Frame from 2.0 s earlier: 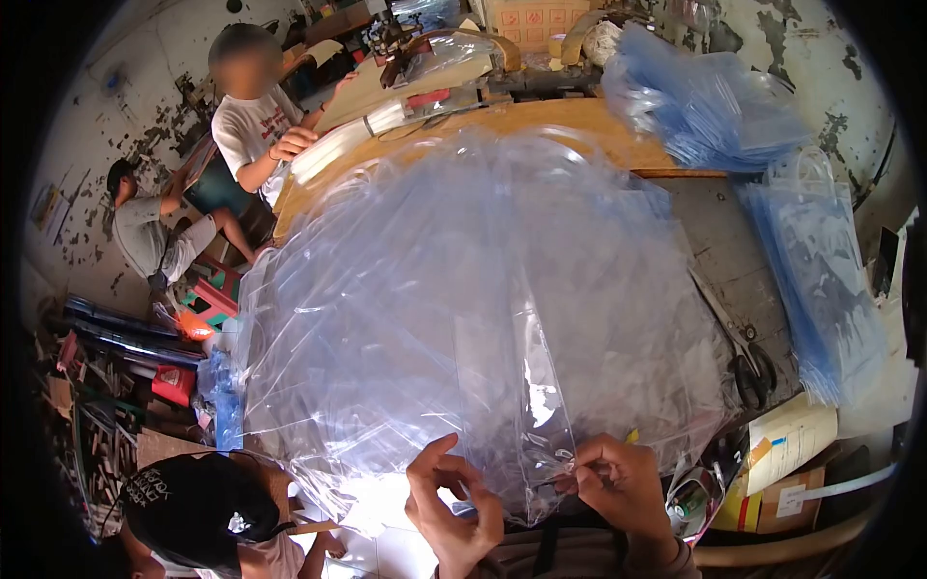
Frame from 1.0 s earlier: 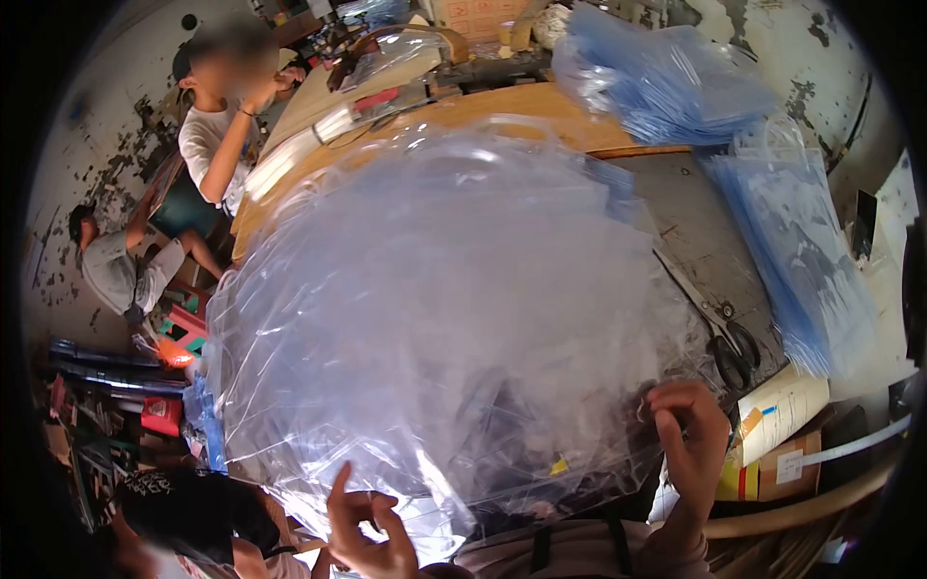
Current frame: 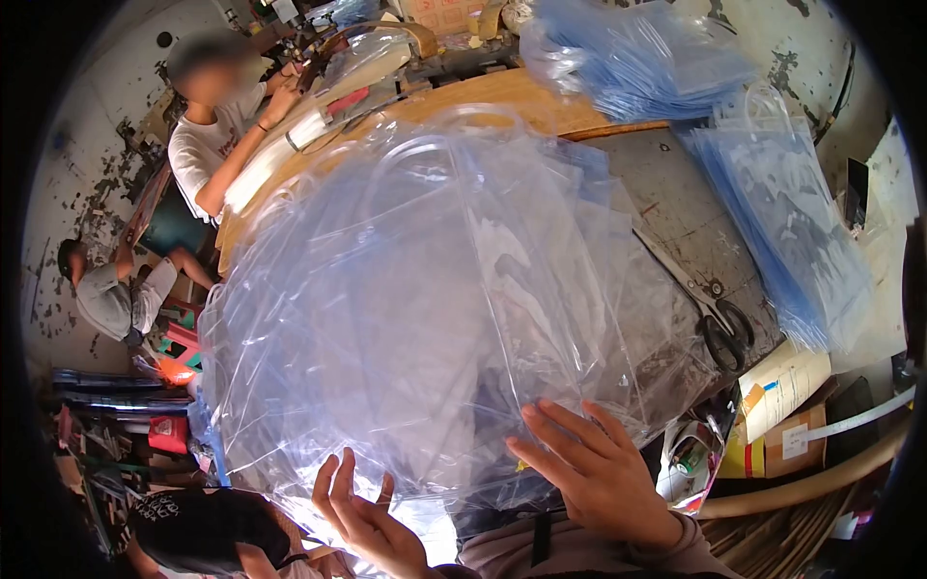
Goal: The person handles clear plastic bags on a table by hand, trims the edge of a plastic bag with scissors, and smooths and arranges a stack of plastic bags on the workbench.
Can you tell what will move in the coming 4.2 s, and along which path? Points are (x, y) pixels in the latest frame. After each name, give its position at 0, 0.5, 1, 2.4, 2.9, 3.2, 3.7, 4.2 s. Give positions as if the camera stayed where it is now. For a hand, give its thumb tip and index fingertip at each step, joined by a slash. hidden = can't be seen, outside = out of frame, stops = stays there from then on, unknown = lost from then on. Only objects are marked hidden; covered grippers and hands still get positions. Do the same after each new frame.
clear plastic bag with handles: (456, 311) (441, 321) (450, 325) (500, 315) (521, 320) (521, 325) (732, 242) (807, 222)
left hand: (349, 494)/(334, 465) (395, 483)/(359, 461) (522, 468)/(517, 466) (333, 521)/(336, 517) (332, 515)/(335, 512) (329, 513)/(332, 509) (323, 506)/(327, 503) (317, 502)/(321, 499)
right hand: (558, 466)/(519, 442) (594, 456)/(543, 426) (586, 449)/(546, 427) (667, 409)/(685, 371) (727, 378)/(731, 356) (730, 368)/(740, 330) (890, 340)/(895, 321) (898, 263)/(899, 258)

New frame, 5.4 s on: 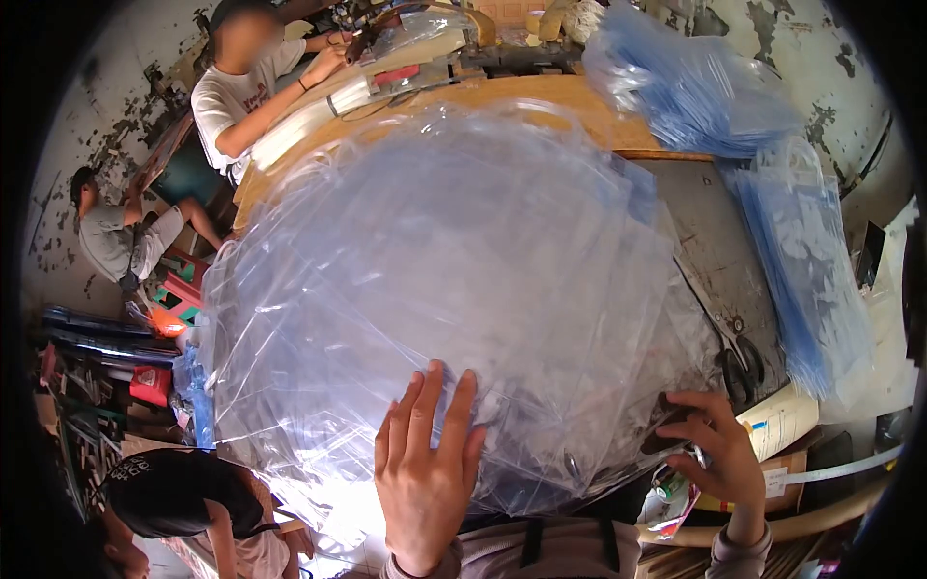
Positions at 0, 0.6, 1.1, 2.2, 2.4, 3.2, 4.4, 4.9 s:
clear plastic bag with handles: (507, 311) (505, 301) (513, 308) (496, 319) (555, 320) (557, 320) (543, 336) (595, 342)
left hand: (481, 427)/(465, 382) (511, 442)/(515, 430) (557, 488)/(554, 460) (355, 434)/(315, 400) (454, 461)/(473, 424) (506, 492)/(475, 442) (474, 480)/(401, 430) (552, 516)/(466, 452)
right hand: (668, 466)/(668, 434) (592, 474)/(621, 403) (640, 462)/(604, 422) (636, 448)/(619, 411) (678, 426)/(649, 387) (499, 486)/(504, 460) (498, 533)/(512, 463) (584, 469)/(563, 427)

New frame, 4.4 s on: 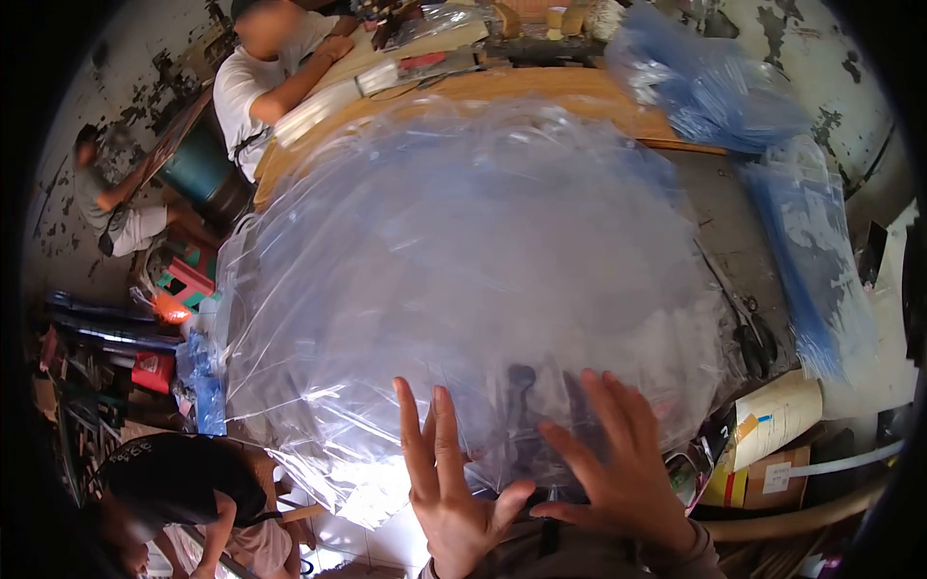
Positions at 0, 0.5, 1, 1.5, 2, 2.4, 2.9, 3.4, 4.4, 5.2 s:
clear plastic bag with handles: (579, 304) (654, 314) (904, 308) (818, 265) stops
clear plastic bag with handles: hidden hidden (520, 301) (545, 314) (556, 298) (572, 290) (567, 289) (579, 297) (592, 291) (595, 289)
left hand: (521, 443)/(449, 390) (601, 476)/(525, 404) (599, 466)/(575, 410) (465, 448)/(398, 419) (481, 457)/(495, 425) (505, 448)/(518, 415) (511, 447)/(519, 412) (538, 468)/(528, 426) (541, 476)/(553, 435) (524, 481)/(516, 435)
right hand: (538, 503)/(555, 427) (631, 425)/(612, 381) unknown

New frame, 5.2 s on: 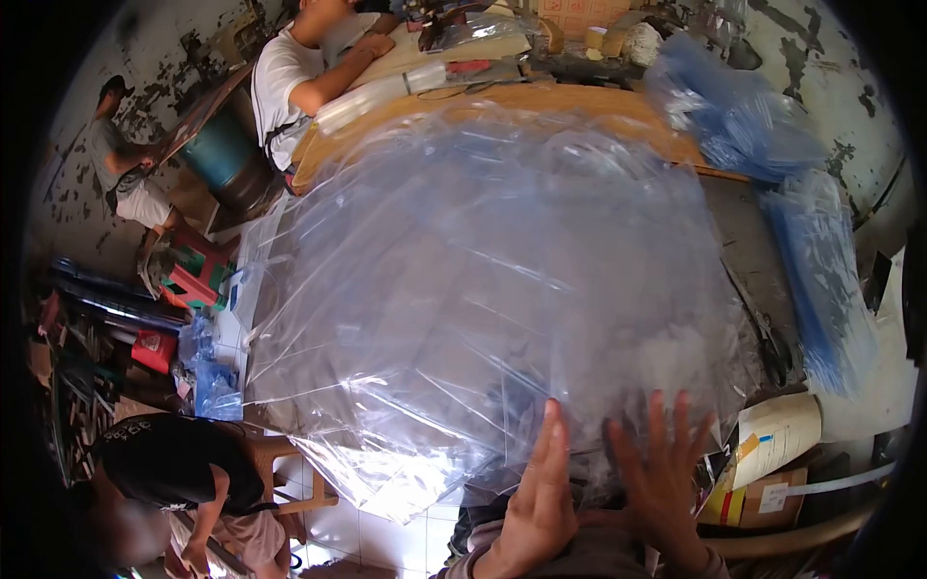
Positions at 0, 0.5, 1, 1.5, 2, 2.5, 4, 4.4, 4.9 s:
clear plastic bag with handles: (630, 297) (734, 283) (874, 308) (850, 292) (832, 285) stops
left hand: (566, 472)/(568, 424) (631, 483)/(634, 418) (629, 504)/(647, 435) (690, 464)/(692, 414) (669, 448)/(674, 397) (571, 487)/(595, 445) (842, 345)/(843, 337) (837, 375)/(843, 356) (829, 369)/(836, 362)
right hand: (604, 471)/(632, 418) (808, 374)/(807, 345) unknown

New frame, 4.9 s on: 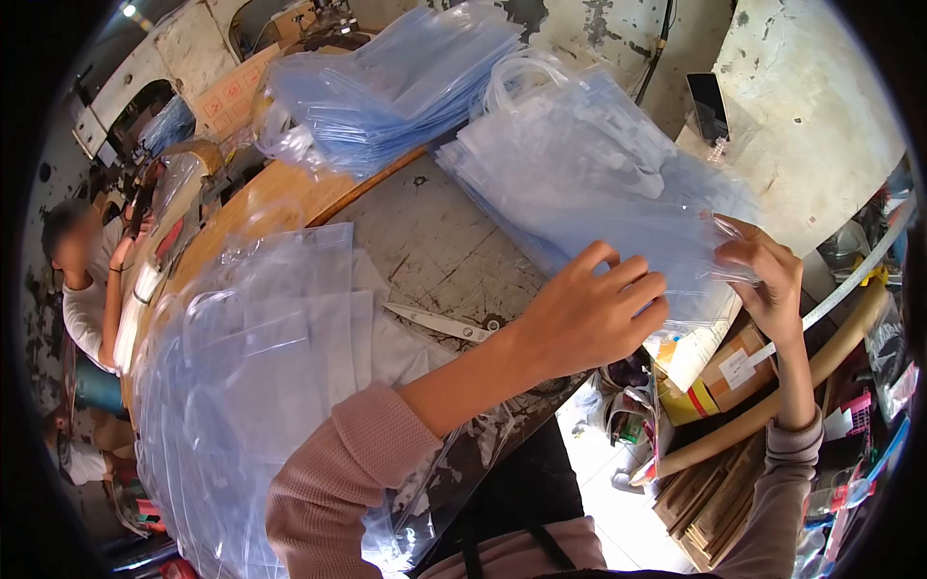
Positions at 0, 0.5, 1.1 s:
left hand: (645, 319)/(651, 307) (668, 280)/(664, 263) (648, 268)/(643, 265)
right hand: (717, 271)/(724, 251) (710, 263)/(719, 229) (705, 281)/(708, 243)

